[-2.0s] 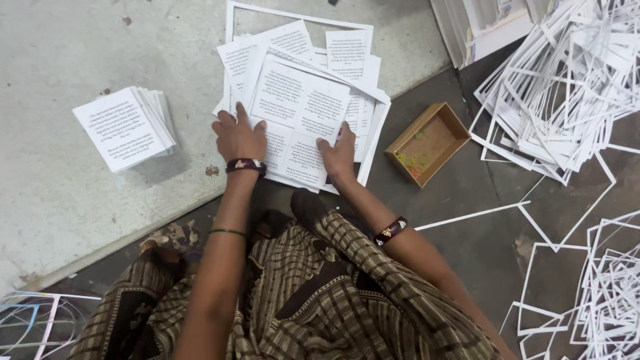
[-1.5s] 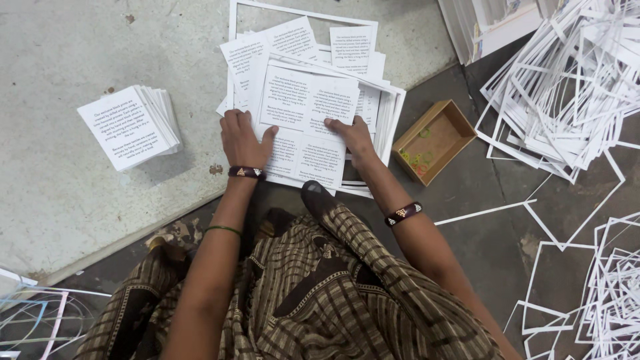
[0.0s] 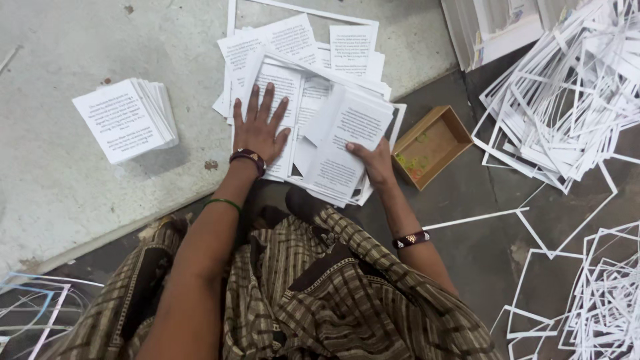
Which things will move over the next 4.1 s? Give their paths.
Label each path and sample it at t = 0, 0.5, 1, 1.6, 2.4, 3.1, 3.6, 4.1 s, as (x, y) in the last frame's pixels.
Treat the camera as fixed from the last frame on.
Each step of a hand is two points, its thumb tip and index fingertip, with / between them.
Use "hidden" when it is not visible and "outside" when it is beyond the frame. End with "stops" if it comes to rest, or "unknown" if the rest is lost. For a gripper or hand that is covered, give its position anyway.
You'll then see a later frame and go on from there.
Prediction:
bundle of printed cards: (347, 143) (377, 133) (397, 134) (397, 124) (387, 132) (366, 147) (358, 152) (365, 141)
left hand: (288, 130)/(286, 98) (286, 124)/(283, 93) (314, 113)/(311, 105) (307, 99)/(303, 94) (360, 190)/(371, 177) (337, 127)/(329, 123) (316, 114)/(312, 113) (374, 170)/(366, 135)
right hand: (350, 145)/(351, 133) (379, 143)/(386, 125) (403, 141)/(405, 123) (415, 121)/(403, 105) (410, 130)/(399, 117) (366, 156)/(370, 135) (364, 153)/(363, 134) (384, 141)/(368, 129)

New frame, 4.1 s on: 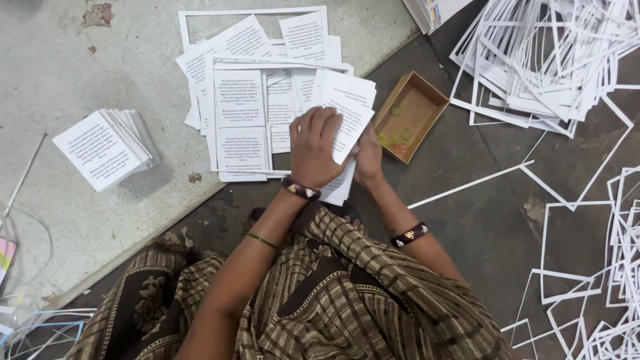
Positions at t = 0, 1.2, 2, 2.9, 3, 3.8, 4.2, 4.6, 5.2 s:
bundle of printed cards: (343, 125) (368, 132) (414, 86) (314, 117) (318, 113) (317, 93) (117, 127) (124, 145) (90, 156)
bundle of printed cards: (241, 120) (241, 120) (241, 120) (241, 120) (241, 120) (241, 120) (241, 120) (241, 120) (256, 117)
left hand: (354, 150)/(337, 116) (342, 163)/(336, 140) (290, 129)/(284, 122) (305, 129)/(295, 91) (307, 129)/(294, 91) (302, 113)/(290, 82) (123, 128)/(119, 114) (126, 150)/(103, 146) (248, 129)/(227, 110)
right hand: (365, 122)/(348, 114) (379, 112)/(379, 102) (429, 83)/(420, 77) (320, 132)/(341, 88) (321, 134)/(344, 89) (330, 113)/(334, 88) (269, 134)/(262, 112) (296, 180)/(290, 172) (271, 125)/(286, 104)

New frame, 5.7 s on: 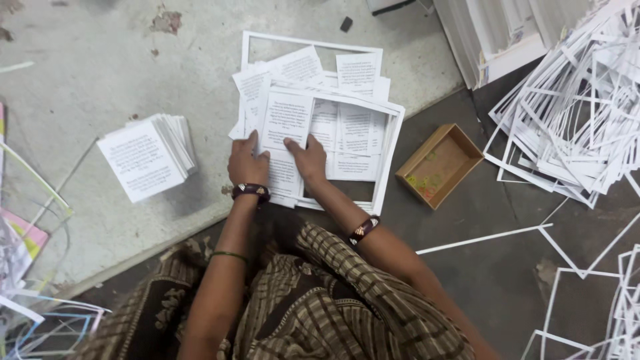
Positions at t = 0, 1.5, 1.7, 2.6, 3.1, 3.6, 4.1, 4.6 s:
bundle of printed cards: (285, 143) (377, 189) (495, 153) (366, 177) (384, 144) (394, 136) (343, 139) (327, 141)
stack of white paper borders: (325, 148) (352, 169) (351, 149) (493, 145) (596, 142) stops
left hand: (266, 154)/(254, 132) (313, 144)/(303, 147) (303, 140)/(297, 145) unknown
right hand: (286, 141)/(294, 140) (378, 201)/(385, 192) (500, 173)/(501, 151) (368, 191)/(370, 178) (379, 154)/(384, 138) (380, 156)/(386, 134) (349, 149)/(361, 123) (337, 157)/(346, 123)

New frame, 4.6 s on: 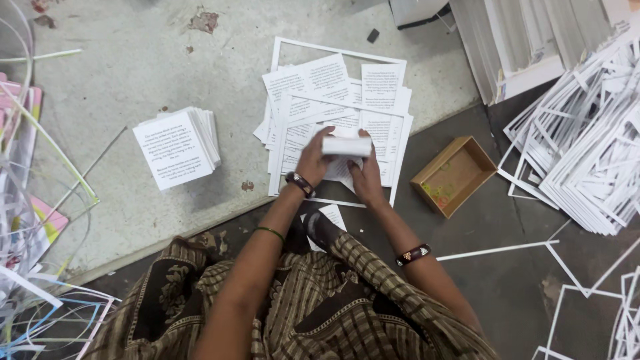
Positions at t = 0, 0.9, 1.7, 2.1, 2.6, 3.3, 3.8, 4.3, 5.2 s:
bundle of printed cards: (346, 146) (214, 48) stops
thin white paper borders: (340, 122) (340, 122) (338, 129) (349, 130) (361, 145) (332, 161) (323, 196) (367, 169) hidden
small bunch of printed cards: hidden hidden hidden hidden hidden hidden (388, 119) (321, 120) (307, 115)
left hand: (334, 155)/(329, 125) (242, 61)/(234, 47) (271, 61)/(263, 44) (283, 66)/(281, 62) (283, 114)/(292, 110) (246, 90)/(268, 93) (342, 151)/(338, 86) (314, 131)/(312, 122) (305, 122)/(305, 111)
right hand: (351, 164)/(363, 131) (384, 173)/(405, 153) (389, 177)/(399, 170) (404, 178)/(408, 172) (385, 141)/(408, 114) (402, 161)/(399, 157) (392, 195)/(389, 190) (458, 184)/(458, 177) outside

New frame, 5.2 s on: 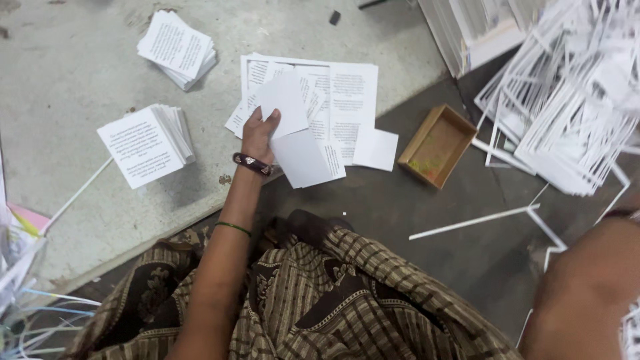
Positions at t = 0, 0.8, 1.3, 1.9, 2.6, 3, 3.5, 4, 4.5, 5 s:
small bunch of printed cards: (280, 105) (233, 67) (316, 117) (296, 150) (329, 148) (322, 149) (318, 164) (289, 157) (296, 159) (297, 155)
left hand: (278, 112)/(278, 101) (240, 89)/(234, 80) (293, 126)/(298, 114) (290, 151)/(290, 142) (310, 147)/(312, 140) (321, 159)/(329, 153) (306, 161)/(287, 149) (284, 153)/(276, 139) stops
right hand: outside (372, 157)/(369, 152) (351, 133)/(353, 119) (376, 168)/(378, 132) (373, 152)/(374, 140) (325, 170)/(332, 154) (338, 160)/(335, 149) (287, 111)/(304, 65) (302, 101)/(307, 81) (362, 70)/(362, 62)

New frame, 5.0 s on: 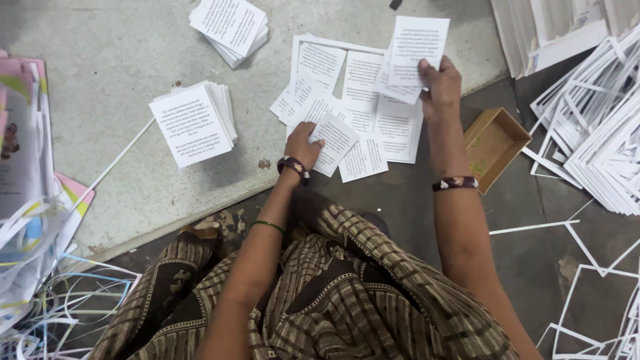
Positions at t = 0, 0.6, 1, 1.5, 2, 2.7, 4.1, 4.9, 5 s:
small bunch of printed cards: (331, 143) (346, 128) (362, 135) (252, 89) (234, 19) (231, 14) stops
few loose printed cards: (298, 103) (298, 103) (298, 103) (298, 103) (305, 111) (324, 113) (412, 131) (414, 138) (416, 137)
left hand: (323, 138)/(315, 123) (341, 133)/(335, 119) (338, 143)/(342, 115) (252, 99)/(223, 71) (225, 6)/outside (305, 89)/(294, 80) (342, 122)/(352, 119) (359, 151)/(361, 131) (358, 150)/(363, 129)
right hand: (414, 60)/(415, 52) (360, 133)/(365, 113) (369, 144)/(374, 115) (343, 127)/(350, 100) (315, 142)/(340, 95) (332, 122)/(343, 104) (388, 132)/(409, 106) (399, 139)/(404, 123) (404, 139)/(410, 125)

